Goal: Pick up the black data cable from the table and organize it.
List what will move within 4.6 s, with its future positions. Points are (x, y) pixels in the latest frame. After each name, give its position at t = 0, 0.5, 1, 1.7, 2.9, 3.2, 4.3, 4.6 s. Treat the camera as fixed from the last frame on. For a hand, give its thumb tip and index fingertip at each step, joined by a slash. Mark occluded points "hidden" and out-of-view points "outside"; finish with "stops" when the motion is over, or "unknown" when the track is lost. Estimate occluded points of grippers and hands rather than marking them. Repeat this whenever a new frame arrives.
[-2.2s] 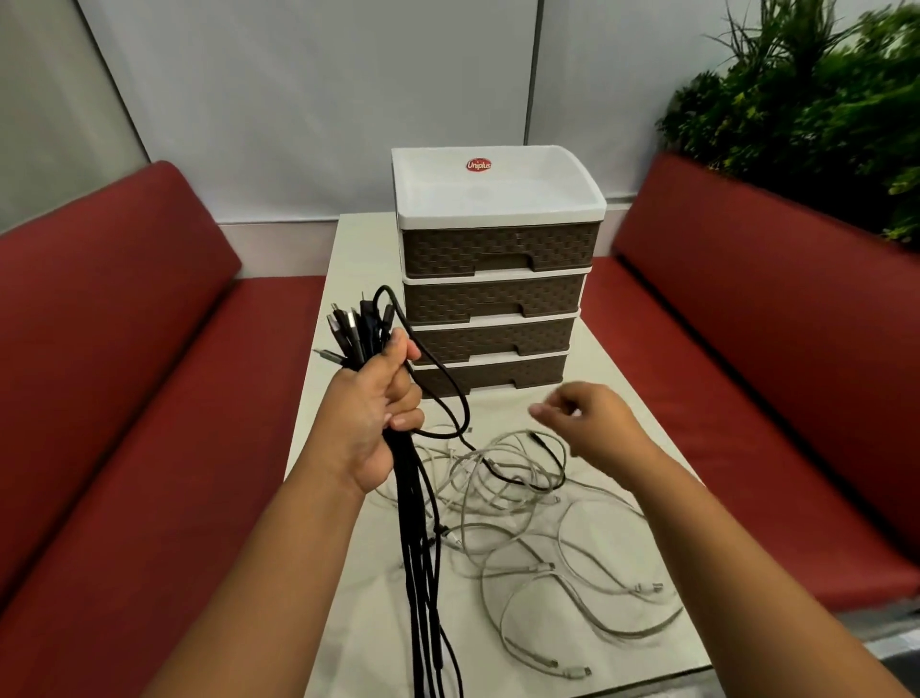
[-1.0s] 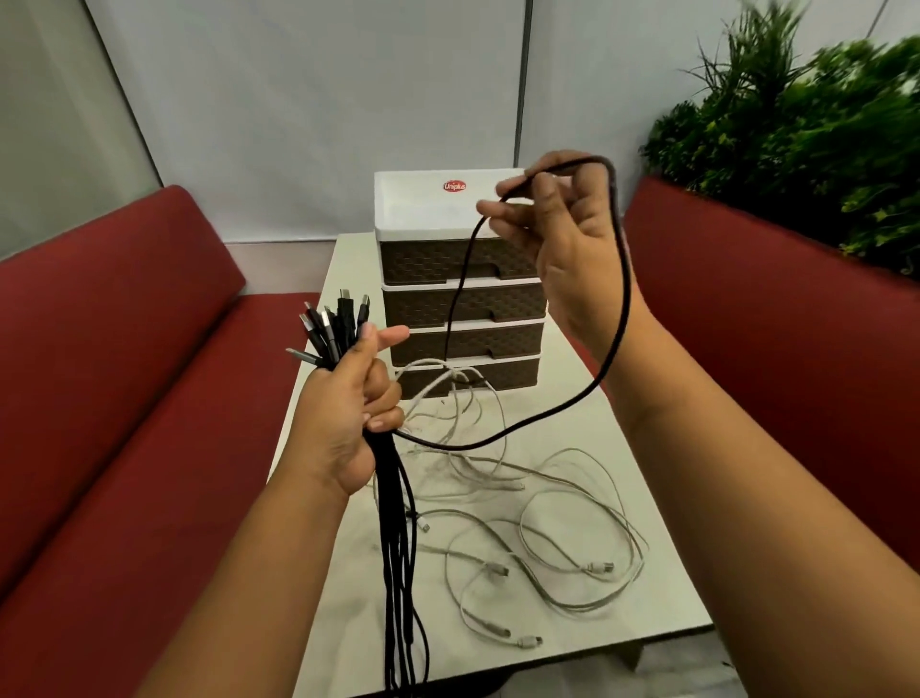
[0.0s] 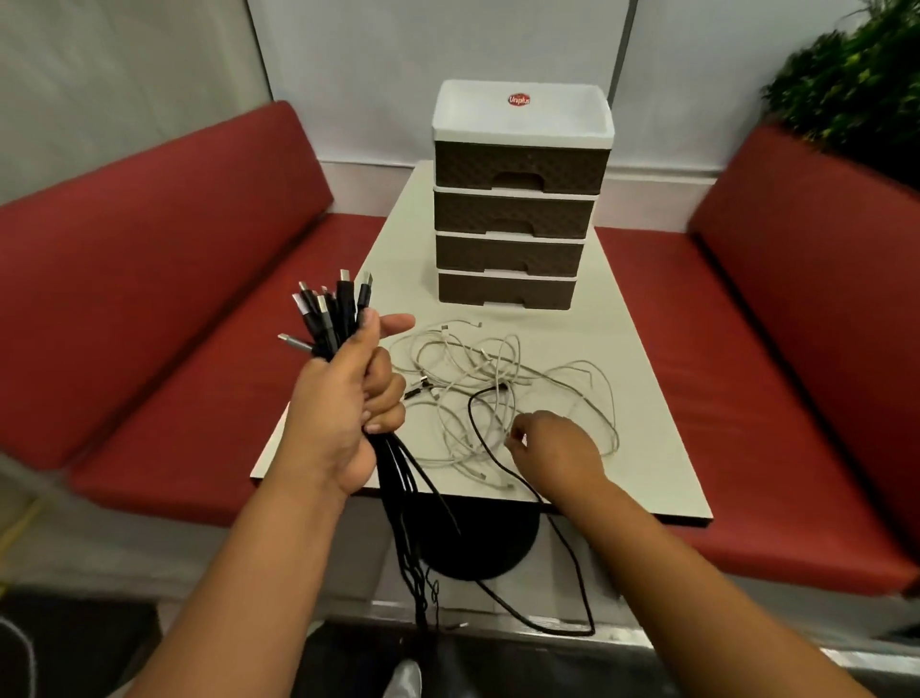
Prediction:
bundle of black cables: (388, 458) (382, 457) (382, 467) (424, 402) (511, 392) (487, 345) (548, 455) (519, 387)
black data cable: (575, 568) (546, 500) (619, 642) (508, 474) hidden hidden hidden hidden
left hand: (374, 312)/(413, 323) (376, 313)/(416, 329) (364, 276)/(375, 332) (413, 152)/(424, 221) (522, 132)/(481, 222) (462, 38)/(432, 132) (591, 425)/(566, 458) (519, 299)/(526, 338)
right hand: (509, 432)/(519, 436) (520, 353)/(514, 359) (532, 494)/(535, 515) (519, 472)/(530, 521) (478, 483)/(515, 507) (499, 516)/(534, 549) (533, 493)/(525, 447) (517, 503)/(535, 517)

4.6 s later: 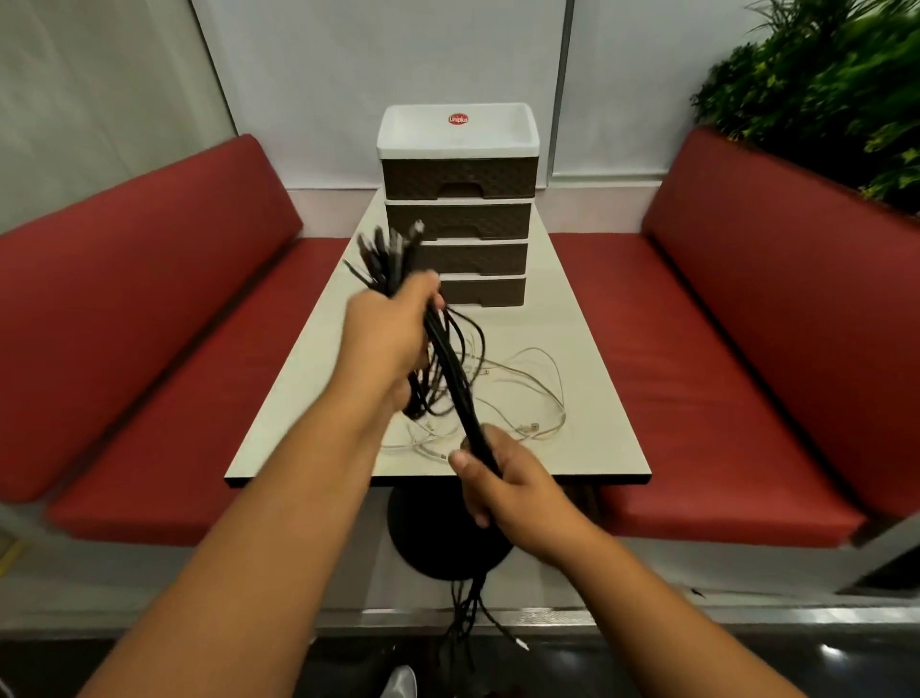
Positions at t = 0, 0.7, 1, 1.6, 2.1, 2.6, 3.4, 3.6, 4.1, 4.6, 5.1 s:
bundle of black cables: (443, 353) (447, 290) (439, 234) (429, 185) (427, 171) (436, 271) (332, 432) (369, 395) (439, 395) (389, 445) (345, 429)
left hand: (437, 280)/(441, 309) (435, 186)/(434, 218) (421, 94)/(420, 126) (405, 10)/(405, 44) outside/(395, 15) (432, 153)/(433, 190) (355, 254)/(343, 305) (353, 196)/(346, 258) (473, 218)/(421, 268) (347, 277)/(345, 349) (324, 310)/(318, 356)
right hand: (450, 453)/(468, 465) (474, 364)/(474, 348) (488, 365)/(492, 378) (457, 433)/(474, 396) (467, 445)/(463, 465) (476, 524)/(497, 508) (492, 511)/(493, 530) (503, 573)/(509, 584) (445, 443)/(430, 361) (382, 517)/(403, 528) (462, 522)/(413, 494)

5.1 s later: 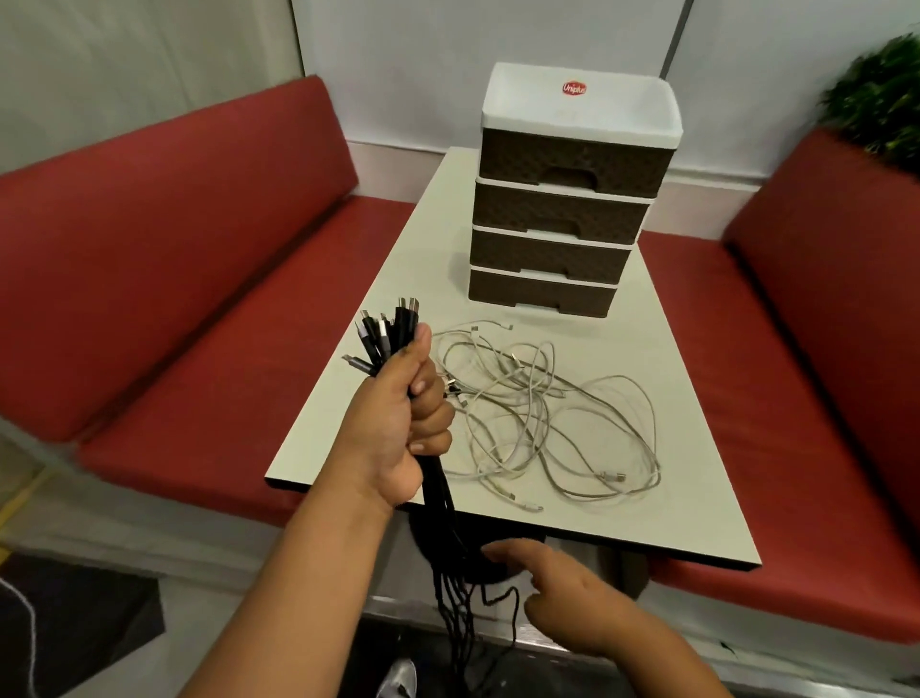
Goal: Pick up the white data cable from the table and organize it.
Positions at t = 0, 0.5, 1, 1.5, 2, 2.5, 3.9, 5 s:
bundle of black cables: (436, 489) (394, 401) (393, 368) (423, 320) (432, 329) (415, 281) (406, 287) (469, 461)
white data cable: hidden (458, 363) (453, 313) (404, 201) (417, 235) (484, 273) (612, 40) (780, 381)
left hand: (423, 327)/(412, 389) (404, 284)/(386, 323) (425, 275)/(405, 301) (446, 203)/(473, 244) (453, 218)/(450, 253) (382, 162)/(373, 206) (389, 163)/(369, 202) (432, 248)/(411, 328)
right hand: (537, 594)/(479, 543) (416, 441)/(428, 450) (476, 347)/(470, 353) (436, 277)/(430, 275) (438, 311)/(438, 309) (587, 326)/(589, 322) outside (720, 266)/(693, 283)

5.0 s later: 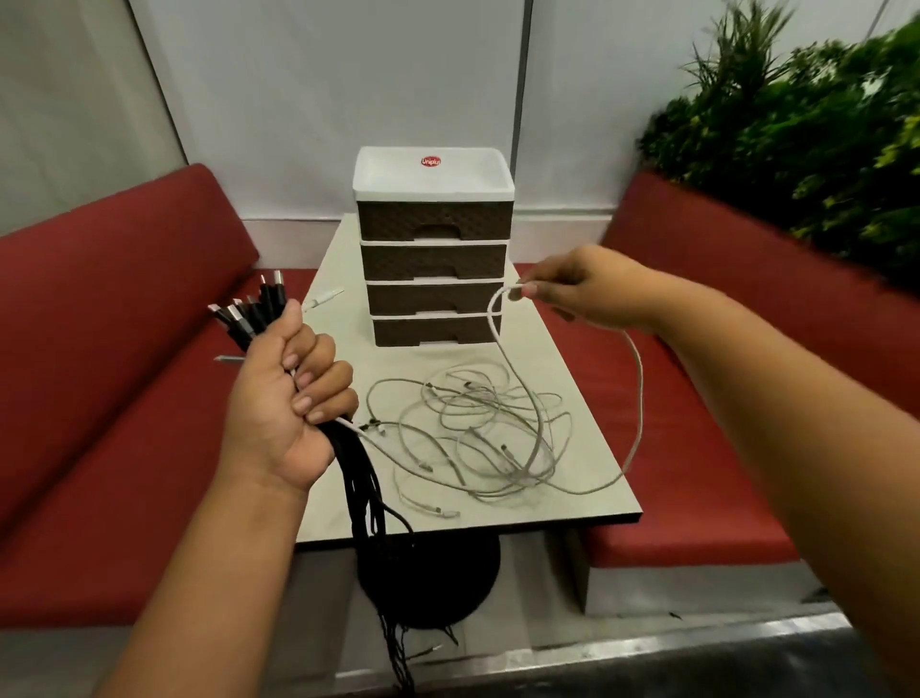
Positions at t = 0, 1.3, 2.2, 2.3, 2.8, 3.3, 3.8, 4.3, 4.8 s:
bundle of black cables: (355, 461) (403, 599) (429, 560) (439, 557) (402, 480) (416, 459) (379, 520) (400, 547) (337, 473)
white data cable: (503, 345) (505, 645) (495, 613) (499, 627) (460, 550) (473, 549) (474, 508) (523, 438) (455, 411)
left hand: (299, 303)/(288, 364) (351, 411)/(338, 494) (384, 388)/(379, 460) (395, 379)/(404, 441) (364, 303)/(410, 289) (357, 281)/(383, 311) (461, 376)/(471, 397) (493, 409)/(456, 447) (400, 269)/(374, 313)
right hand: (520, 284)/(511, 299) (575, 564)/(572, 559) (535, 537)/(524, 540) (501, 503)/(484, 512) (465, 566)/(473, 602) (497, 596)/(496, 613) (530, 497)/(525, 538) (567, 470)/(560, 507) (507, 598)/(499, 606)

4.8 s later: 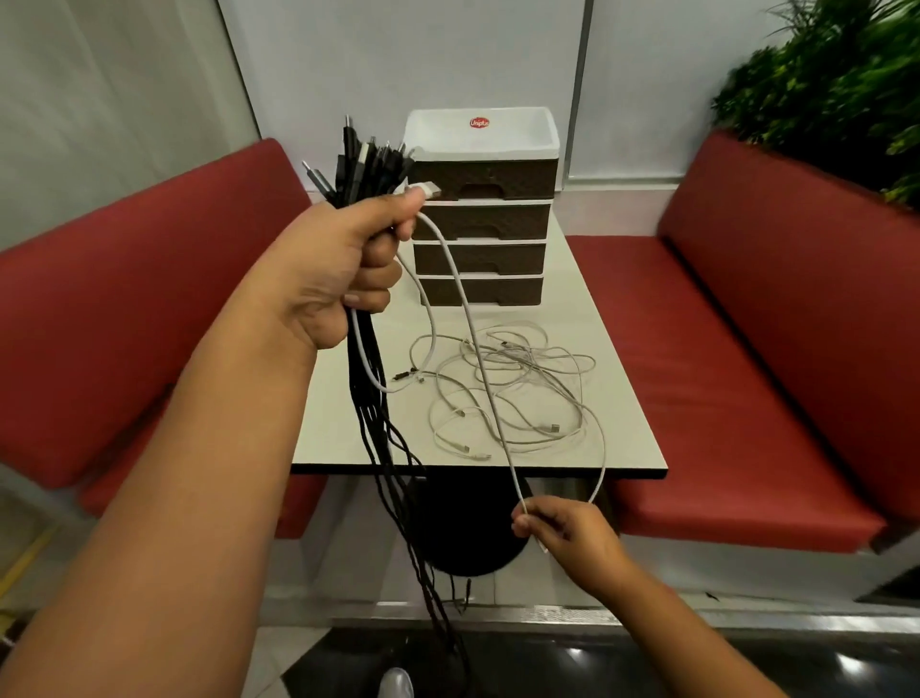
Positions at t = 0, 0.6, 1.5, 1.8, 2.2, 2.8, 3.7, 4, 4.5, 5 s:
bundle of black cables: (365, 367) (342, 340) (420, 389) (421, 384) (490, 403) (447, 403) (397, 333) (399, 311) (379, 291) (377, 287)
white data cable: (474, 338) (456, 295) (526, 475) (533, 512) (500, 519) (463, 453) (403, 367) (398, 346) (379, 326) (370, 318)
white data cable: hidden hidden hidden hidden hidden hidden (481, 416) (466, 340) (420, 214) (382, 271)
left hand: (422, 195)/(398, 231) (364, 141)/(355, 187) (453, 206)/(502, 231) (442, 193)/(491, 218) (512, 222)/(489, 278) (428, 256)/(472, 264) (398, 240)/(398, 262) (410, 219)/(410, 242) (391, 199)/(400, 219) (377, 188)/(415, 228)
right hand: (521, 521)/(512, 526) (552, 545)/(551, 550) (531, 479)/(503, 489) (585, 612)/(570, 617) (433, 434)/(442, 398) (419, 476)/(446, 489) (464, 452)/(467, 450) (472, 315)/(472, 317) (463, 156)/(439, 165) (383, 203)/(393, 224)

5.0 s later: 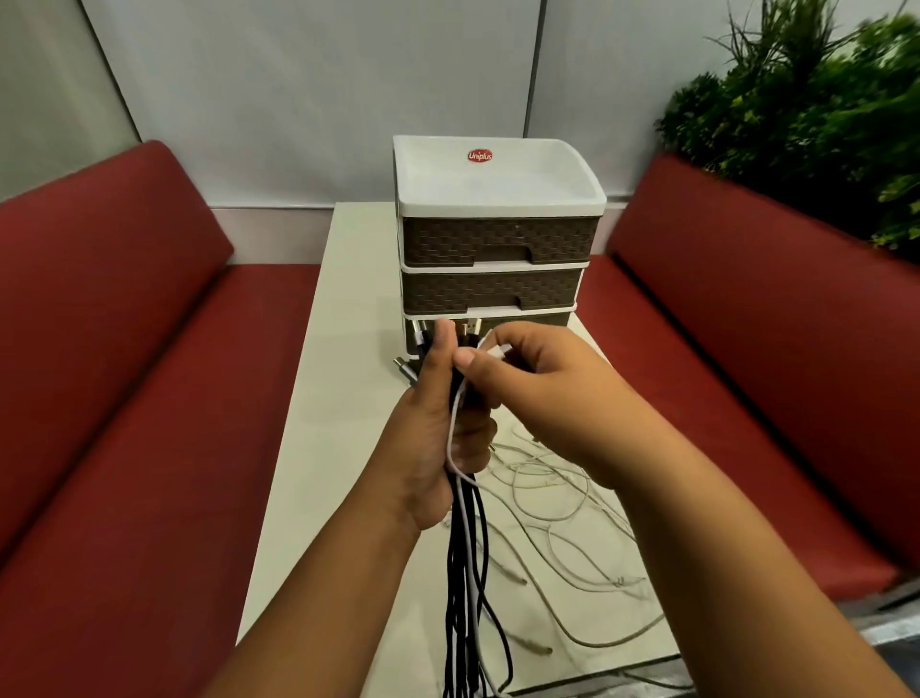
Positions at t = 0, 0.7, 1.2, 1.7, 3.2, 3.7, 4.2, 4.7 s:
bundle of black cables: (464, 511) (458, 488) (419, 481) (436, 487) (419, 519) (372, 524) (390, 532) (439, 602)
white data cable: (471, 590) (478, 578) (457, 584) (465, 583) (436, 595) (399, 599) (409, 607) outside
white data cable: (467, 475) (510, 522) (559, 499) (638, 299) (480, 509) (425, 549) (454, 595) (558, 459)
tangle of off-white cables: (563, 525) (563, 525) (563, 525) (577, 492) (522, 523) (556, 489) (554, 515) (554, 515)
left hand: (445, 323)/(505, 379) (441, 331)/(439, 374) (377, 304)/(384, 349) (393, 305)/(400, 354) (437, 382)/(432, 403) (368, 385)/(347, 413) (398, 393)/(365, 419) (435, 379)/(432, 450)
right hand: (457, 349)/(471, 379) (491, 539)/(485, 519) (636, 516)/(663, 516) (653, 259)/(658, 283) (475, 419)/(476, 433) (597, 379)/(586, 384) (464, 485)/(433, 461) (592, 439)/(576, 468)

